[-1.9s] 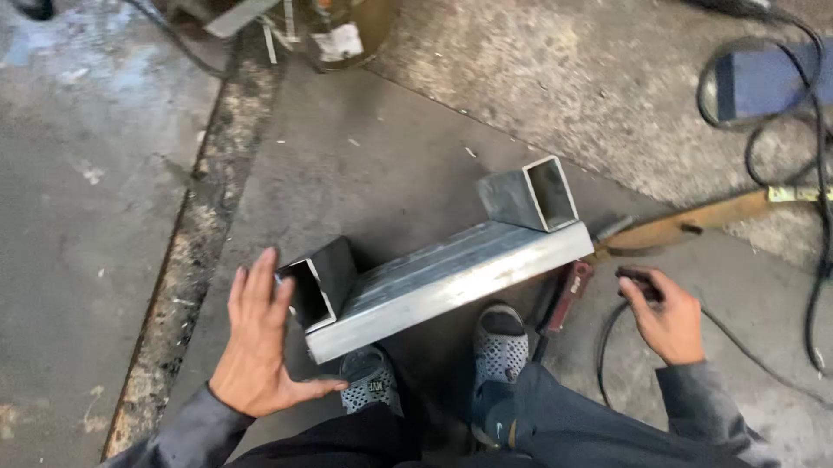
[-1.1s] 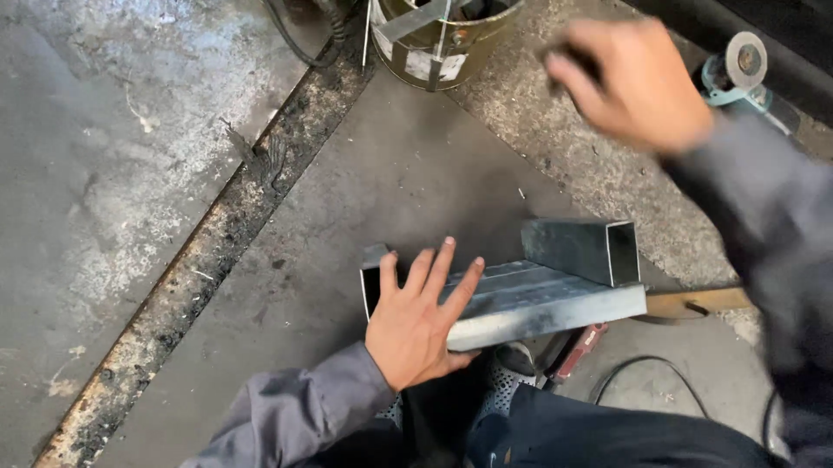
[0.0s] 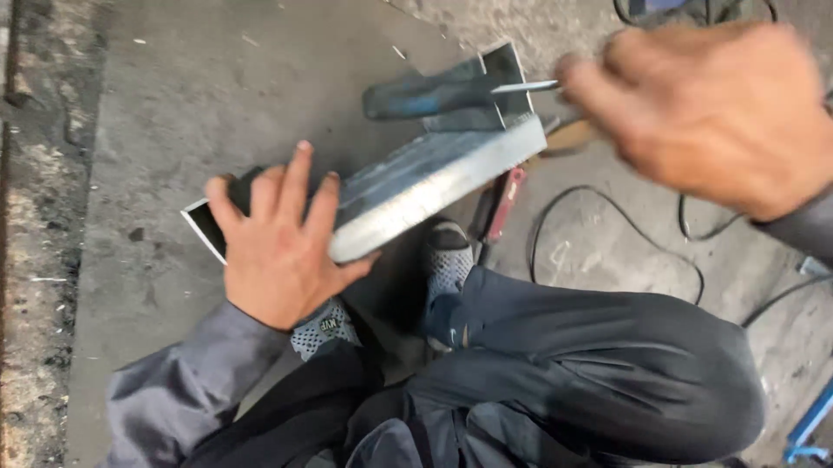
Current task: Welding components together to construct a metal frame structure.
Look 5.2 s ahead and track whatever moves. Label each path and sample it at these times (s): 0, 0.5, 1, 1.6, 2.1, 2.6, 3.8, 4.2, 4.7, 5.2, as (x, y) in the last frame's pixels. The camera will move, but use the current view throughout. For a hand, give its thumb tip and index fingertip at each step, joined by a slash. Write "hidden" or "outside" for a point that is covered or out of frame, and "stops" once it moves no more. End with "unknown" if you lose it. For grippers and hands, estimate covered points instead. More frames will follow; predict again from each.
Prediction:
galvanized steel tube frame: (391, 189) (394, 191) (381, 195) (367, 199) (403, 187) (488, 145) (483, 143) (490, 137) (484, 139) (479, 142)
black-handled screwdriver: (462, 94) (467, 148) (384, 179) (458, 168) (611, 152) (676, 145) (634, 138) (516, 206) stops
red-handled welding torch: (505, 199) (505, 199) (505, 199) (505, 199) (505, 199) (505, 199) (505, 199) (505, 199) (531, 215) (719, 302)
left hand: (364, 266)/(327, 180) (359, 266)/(322, 207) (360, 262)/(324, 206) (360, 263)/(319, 216) (379, 264)/(341, 193) (507, 172)/(486, 23) (501, 176)/(487, 32) (501, 174)/(489, 42) (500, 178)/(484, 42) (495, 178)/(484, 47)
right hand: (596, 94)/(580, 67) (582, 121)/(567, 75) (558, 155)/(501, 114) (608, 152)/(571, 110) (675, 103)/(675, 86) (633, 206)/(628, 204) (603, 196)/(611, 187) (507, 237)/(539, 213) (532, 253)/(562, 201) (706, 333)/(683, 310)

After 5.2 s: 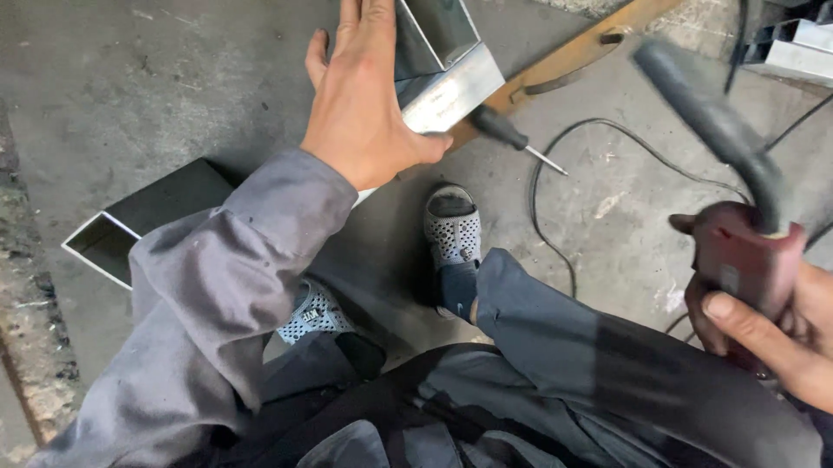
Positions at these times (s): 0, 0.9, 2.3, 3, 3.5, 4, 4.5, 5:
galvanized steel tube frame: (410, 101) (420, 112) (418, 110) (421, 110) (431, 113) (421, 115) (371, 184) (323, 184)
red-handled welding torch: (745, 254) (677, 189) (699, 180) (708, 169) (720, 171) (733, 185) (704, 184) (714, 200)
left hand: (442, 142)/outside (438, 148)/outside (437, 144)/outside (438, 143)/outside (451, 145)/(404, 17) (439, 139)/outside (433, 119)/outside (358, 54)/(346, 26)
right hand: (715, 304)/(692, 272) (680, 166)/(638, 212) (704, 142)/(660, 202) (709, 131)/(673, 194) (717, 131)/(678, 191) (754, 141)/(682, 207) (711, 149)/(671, 206) (729, 162)/(680, 216)

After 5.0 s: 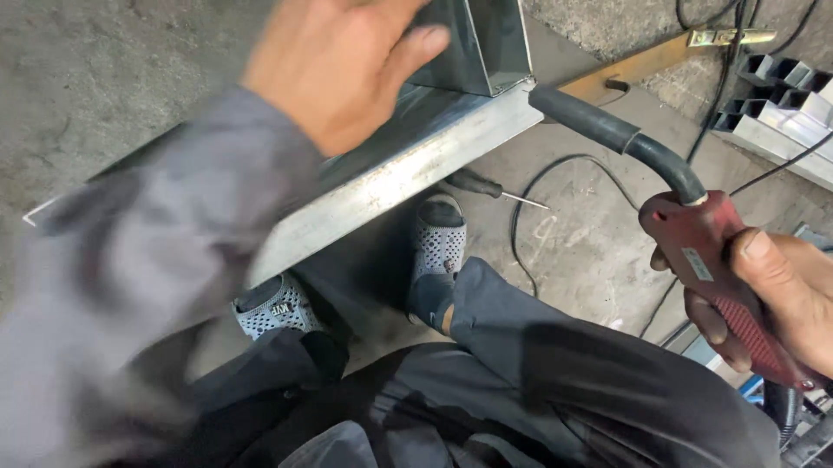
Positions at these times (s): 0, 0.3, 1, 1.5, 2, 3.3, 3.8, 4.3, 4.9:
red-handled welding torch: (696, 244) (686, 236) (687, 236) (683, 231) (688, 231) (478, 270) (487, 262) (489, 264) (451, 273)
left hand: (423, 45)/(411, 10) (219, 282)/(64, 60) (193, 338)/outside (191, 332)/(1, 223) (198, 342)/(88, 220) unknown
right hand: (747, 223)/(677, 259) (728, 215)/(667, 255) (723, 213)/(665, 255) (728, 216)/(662, 239) (719, 211)/(669, 250) (472, 284)/(475, 253) (489, 282)/(499, 255) (490, 287)/(505, 256) (443, 296)/(462, 253)

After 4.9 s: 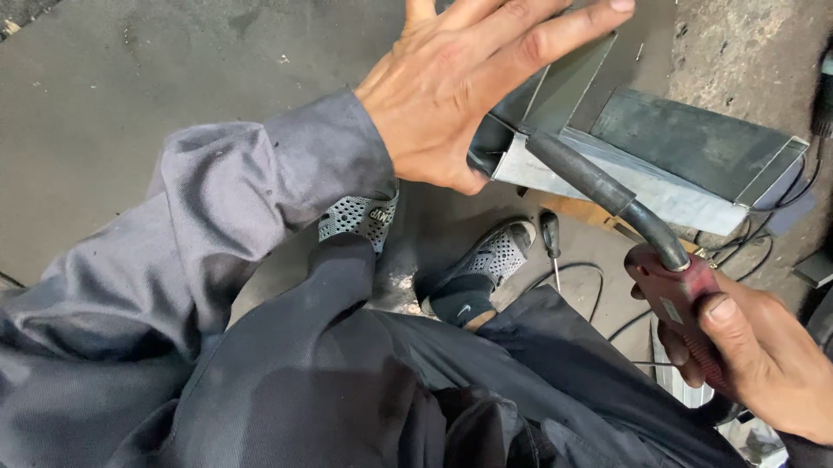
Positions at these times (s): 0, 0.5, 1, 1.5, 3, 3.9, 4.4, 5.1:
red-handled welding torch: (674, 289) (672, 285) (669, 284) (683, 296) hidden (669, 305) (666, 303) (677, 307)
left hand: (476, 186)/(596, 20) (479, 190)/(585, 21) (519, 200)/(595, 13) (480, 188)/(605, 11) (636, 1)/outside (649, 12)/(583, 12) (568, 68)/(543, 102) (358, 274)/(360, 267)

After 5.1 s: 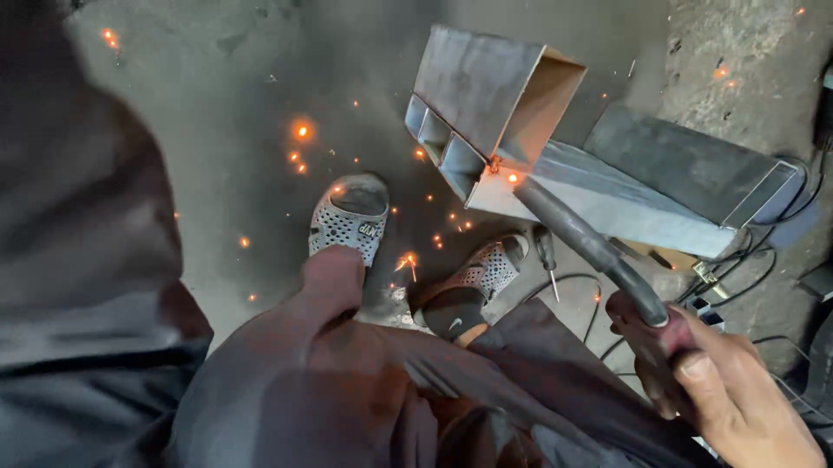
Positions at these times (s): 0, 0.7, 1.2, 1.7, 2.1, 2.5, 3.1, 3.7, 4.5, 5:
red-handled welding torch: (655, 335) (659, 310) (645, 307) (663, 327) (659, 323) (654, 321) (655, 312) (662, 329) (648, 313) (705, 313)
left hand: (349, 286)/(351, 279) (568, 295)/(656, 159) (555, 245)/(622, 201) (500, 307)/(633, 89) (510, 296)/(614, 111) (514, 294)/(637, 141) (524, 301)/(652, 187) (475, 235)/(521, 37) (536, 273)/(647, 214) (570, 215)/(696, 12)
right hand: (682, 360)/(636, 321) (682, 323)/(652, 335) (673, 321)/(645, 319) (703, 345)/(662, 341) (693, 334)/(647, 330) (686, 333)/(638, 322) (686, 328)/(640, 316) (709, 342)/(648, 325) (683, 330)/(639, 316) (731, 299)/(685, 302)

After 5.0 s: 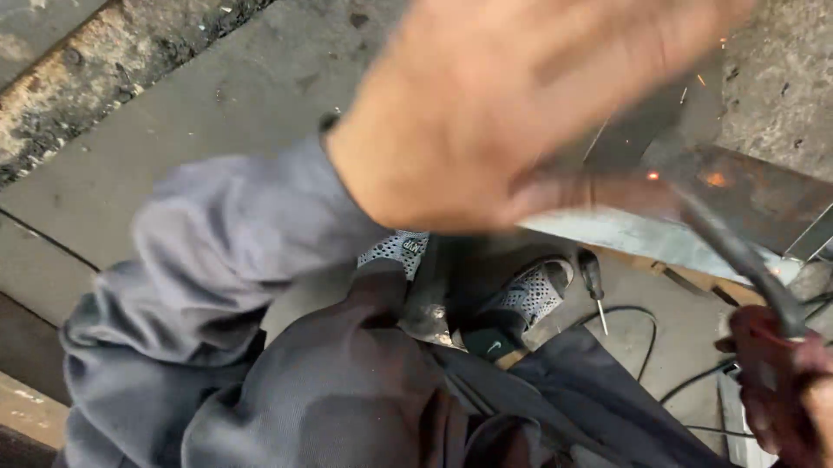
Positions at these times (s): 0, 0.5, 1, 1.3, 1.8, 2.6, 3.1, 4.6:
galvanized steel tube frame: (638, 214) (638, 214) (638, 214) (638, 214) (638, 214) (657, 224) (649, 241) (634, 126)
red-handled welding torch: (774, 358) (769, 429) (821, 369) (782, 276) (740, 261) outside outside (756, 262)
left hand: (574, 230)/(666, 58) outside (523, 95)/(511, 23) (308, 60)/outside (353, 50)/(326, 38) (521, 104)/(518, 60) (560, 169)/(525, 171) (521, 202)/(507, 187)
right hand: (804, 343)/(750, 344) (814, 396)/(771, 399) (795, 368)/(825, 363) (755, 290)/(798, 283) (726, 276)/(751, 268) outside (812, 300)/(812, 286) (733, 281)/(763, 280)

